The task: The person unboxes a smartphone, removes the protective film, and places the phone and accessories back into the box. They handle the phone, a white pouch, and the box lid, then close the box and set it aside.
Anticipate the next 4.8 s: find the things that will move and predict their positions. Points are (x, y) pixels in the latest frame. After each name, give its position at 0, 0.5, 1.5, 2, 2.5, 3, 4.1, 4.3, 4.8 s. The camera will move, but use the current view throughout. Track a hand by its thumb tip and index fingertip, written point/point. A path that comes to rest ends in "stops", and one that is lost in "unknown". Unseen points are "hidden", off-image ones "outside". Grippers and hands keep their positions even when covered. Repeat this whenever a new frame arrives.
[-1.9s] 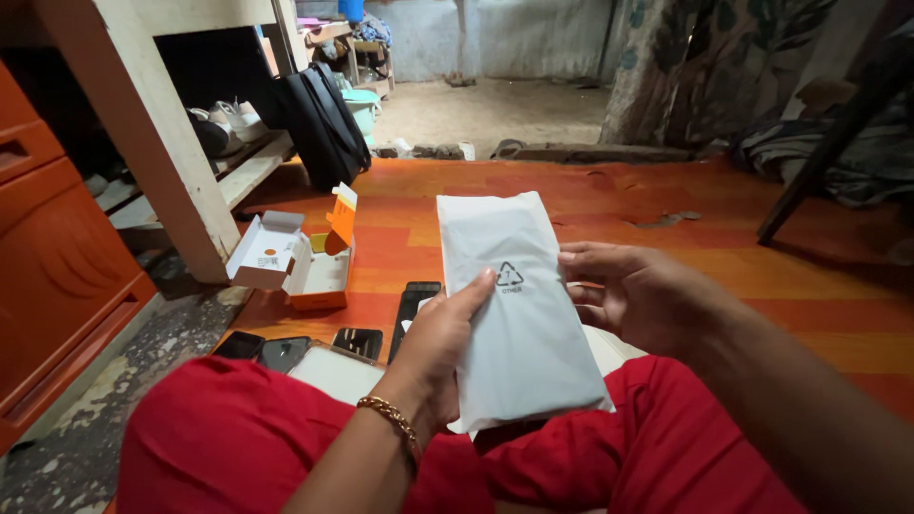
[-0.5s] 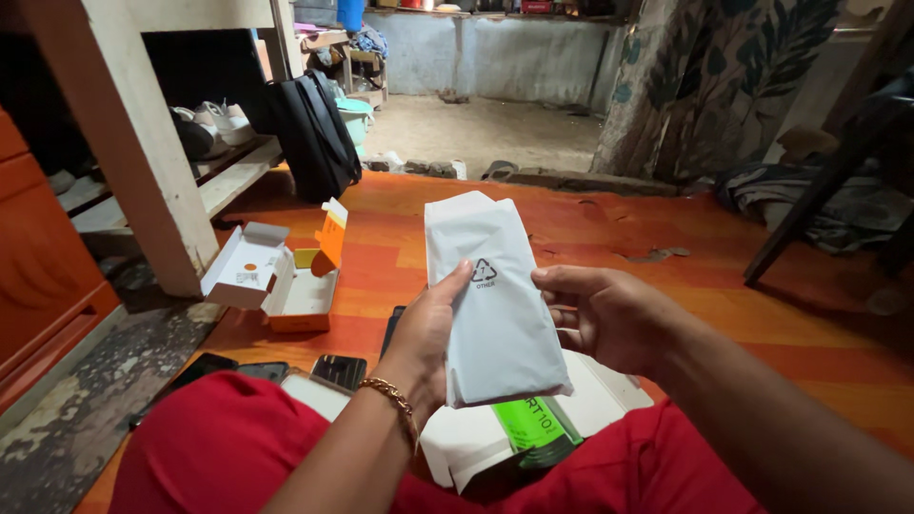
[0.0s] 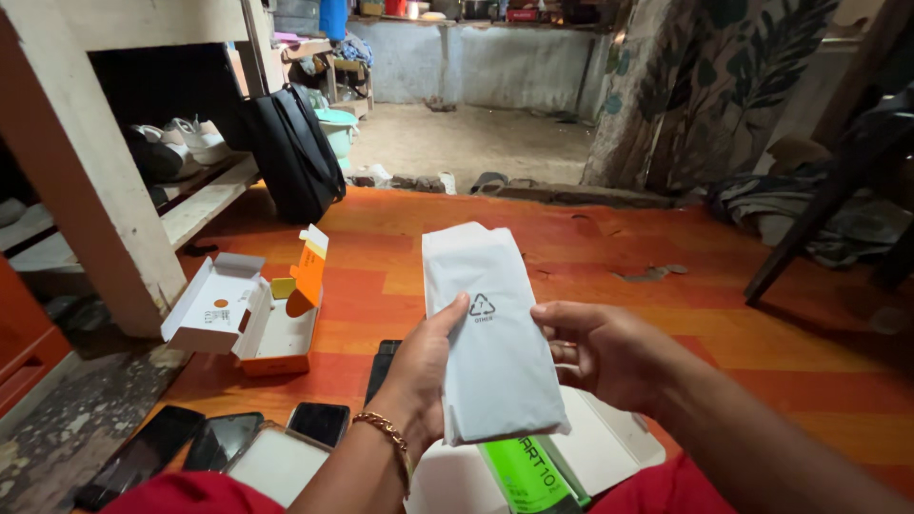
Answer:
phone in white pouch: (491, 334) (423, 332) (395, 359) (391, 368) (384, 381) (375, 394) stops
green printed protective film: (528, 471) (528, 471) (528, 471) (526, 462) (561, 404) (525, 418) (568, 351) (533, 385) (456, 459)
white paper booklet: hidden hidden hidden hidden (516, 464) (516, 464) (550, 352) (519, 399) hidden
left hand: (463, 296)/(503, 308) (409, 326)/(440, 334) (378, 351)/(405, 355) (380, 355)/(408, 358) (375, 358)/(401, 361) (372, 361)/(400, 364) (367, 369)/(395, 374) (369, 370)/(397, 374) (375, 371)/(404, 375)
right hand: (542, 313)/(532, 324) (571, 349)/(556, 359) (459, 459)/(456, 430) (529, 464)/(529, 473) (570, 393)/(573, 399) (546, 417)/(535, 411) (601, 363)/(609, 343) (575, 400)/(584, 372) (476, 406)/(473, 396)

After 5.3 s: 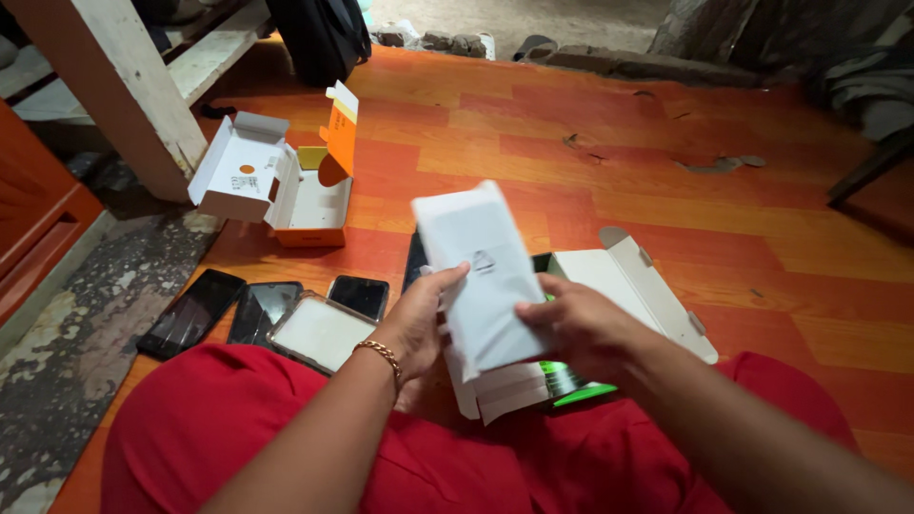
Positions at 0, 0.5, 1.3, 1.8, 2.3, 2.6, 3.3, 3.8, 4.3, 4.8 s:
phone in white pouch: (481, 278) (578, 316) (555, 324) (530, 324) stops
green smartphone box: (557, 331) (557, 331) (549, 332) (543, 330) (537, 329) (517, 328) stops
left hand: (462, 269)/(472, 274) (469, 319)/(441, 322) (459, 347)/(458, 316) (453, 331)/(460, 304) (438, 319)/(446, 304) (411, 302)/(419, 286) (414, 306)/(422, 294) (416, 302)/(425, 299) (417, 300)/(426, 297) (429, 267)/(449, 282)
right hand: (516, 303)/(501, 289) (605, 331)/(619, 313) (571, 352)/(572, 335) (549, 381)/(544, 372) (582, 365)/(562, 347) (622, 337)/(614, 320) (635, 317)/(629, 307) (652, 318)/(656, 312) (652, 311)/(649, 319) (674, 296)/(652, 304)

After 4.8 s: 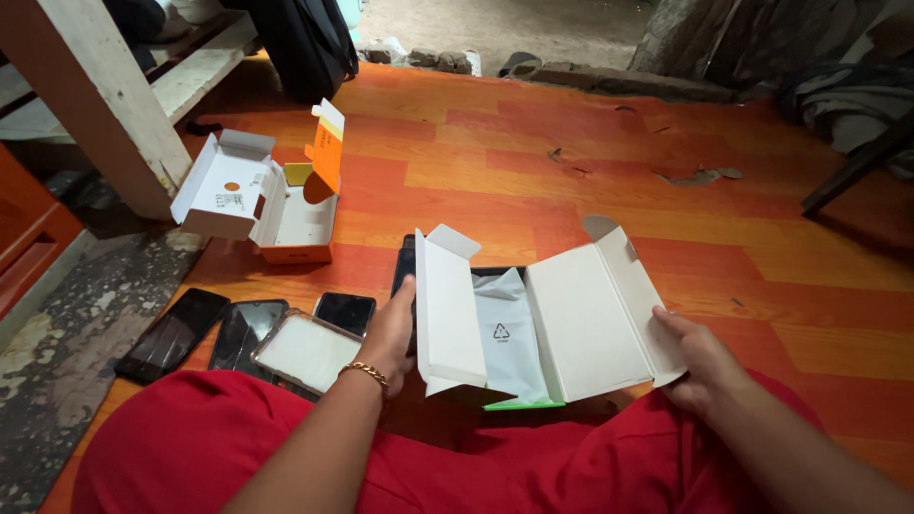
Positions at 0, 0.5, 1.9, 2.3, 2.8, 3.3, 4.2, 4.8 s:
green smartphone box: (506, 338) (509, 337) (528, 325) (525, 321) (530, 323) (541, 324) stops
left hand: (413, 282)/(434, 296) (466, 301)/(453, 285) (550, 354)/(531, 302) (509, 336)/(483, 297) (478, 270)/(464, 249) (481, 272)/(478, 247) (465, 307)/(462, 289) (466, 312)/(469, 296)
right hand: (657, 307)/(636, 315) (653, 308)/(637, 311) (651, 313)/(637, 310) (647, 285)/(635, 289) (625, 289)/(625, 293) (595, 340)/(582, 375) (602, 347)/(593, 348) (615, 341)/(612, 338)

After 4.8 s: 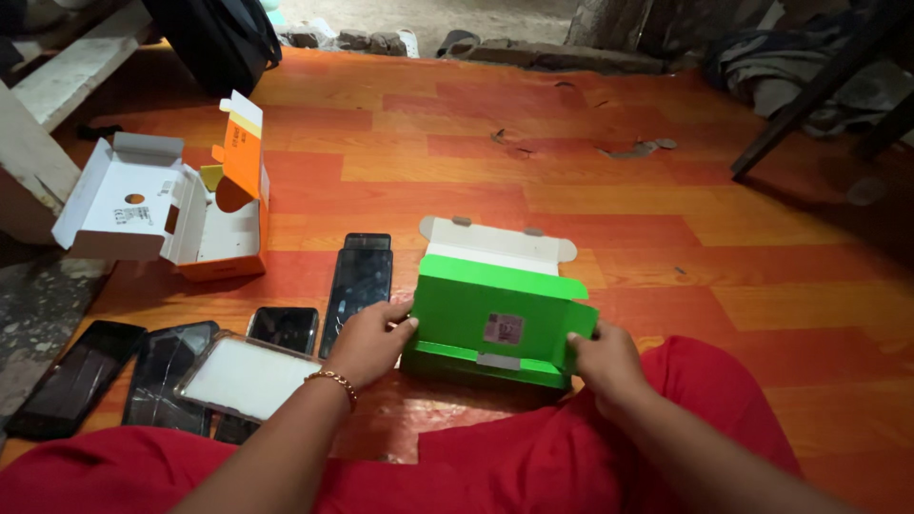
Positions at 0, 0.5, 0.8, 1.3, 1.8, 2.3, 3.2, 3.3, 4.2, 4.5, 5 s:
green smartphone box: (496, 321) (496, 322) (495, 329) (495, 332) (492, 335) (489, 334) (489, 336) (489, 337) (488, 343) stops
left hand: (414, 322)/(416, 302) (413, 330)/(415, 319) (412, 347)/(409, 337) (434, 328)/(437, 286) (455, 324)/(448, 289) (490, 372)/(482, 285) (467, 401)/(490, 308) (467, 400)/(491, 308) (504, 404)/(458, 313) (503, 404)/(445, 314) (483, 379)/(429, 311)
right hand: (572, 333)/(569, 330) (576, 329)/(566, 328) (580, 326)/(577, 307) (578, 346)/(567, 316) (561, 355)/(555, 336) (552, 369)/(552, 334) (536, 362)/(557, 337) (537, 363)/(558, 340) (545, 358)/(553, 343) (546, 369)/(566, 347) (536, 368)/(563, 326)

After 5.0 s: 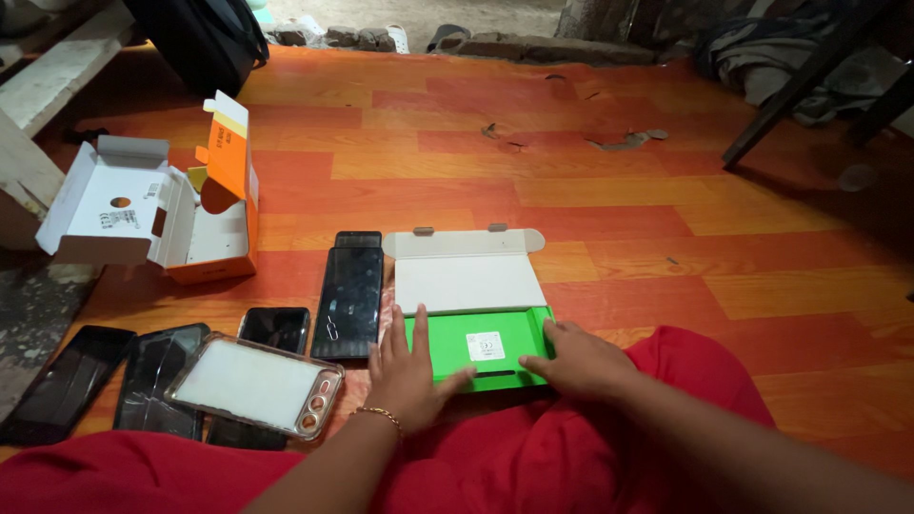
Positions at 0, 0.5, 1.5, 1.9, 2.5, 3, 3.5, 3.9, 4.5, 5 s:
green smartphone box: (473, 338) (472, 342) (483, 339) (478, 340) (461, 338) (468, 338) (462, 292) (462, 260) (505, 186) (521, 207)
left hand: (471, 374)/(416, 307) (388, 259)/(419, 275) (400, 318)/(386, 323) (398, 320)/(393, 329) (385, 349)/(377, 334) (390, 349)/(390, 330) (371, 290)/(371, 295) (319, 254)/(356, 256) (261, 166)/(296, 148) (297, 222)/(289, 170)
right hand: (523, 361)/(551, 318) (528, 345)/(531, 321) (558, 311)/(548, 324) (532, 333)/(519, 326) (544, 386)/(537, 324) (528, 384)/(522, 365) (537, 274)/(531, 289) (570, 227)/(541, 224) (662, 153)/(602, 164) (657, 165)/(611, 191)

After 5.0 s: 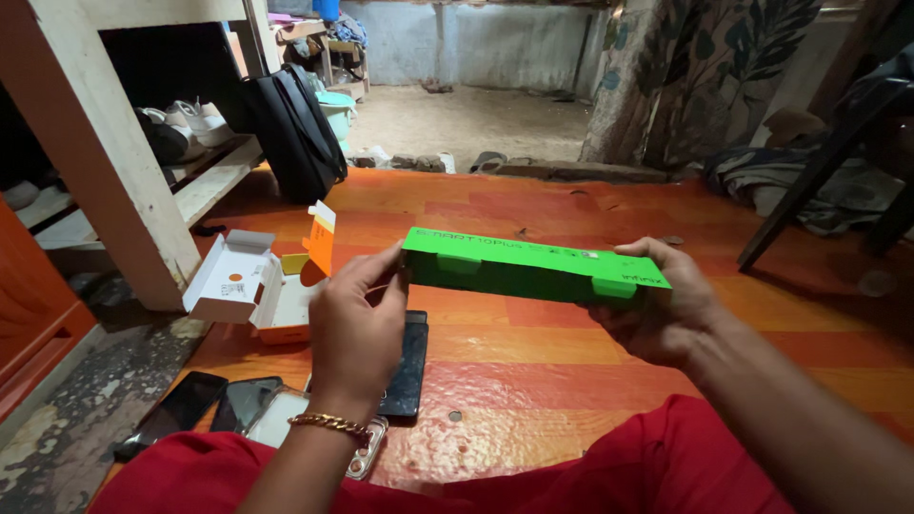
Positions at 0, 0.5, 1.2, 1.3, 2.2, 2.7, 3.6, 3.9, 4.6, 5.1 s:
green smartphone box: (528, 268) (537, 277) (534, 303) (529, 306) (521, 295) (511, 291) (530, 260) (543, 251) (553, 244) (535, 242)
left hand: (406, 269)/(403, 243) (420, 276)/(419, 263) (420, 288)/(405, 353) (416, 302)/(410, 356) (398, 293)/(417, 306) (389, 288)/(384, 330) (409, 220)/(431, 172) (436, 206)/(457, 162) (432, 214)/(430, 198) (413, 194)/(396, 202)
right hand: (617, 247)/(590, 263) (624, 254)/(599, 267) (616, 276)/(590, 288) (609, 280)/(581, 290) (605, 271)/(585, 284) (601, 264)/(574, 280) (611, 274)/(589, 291) (626, 258)/(595, 298) (635, 248)/(622, 264) (627, 248)/(618, 250)

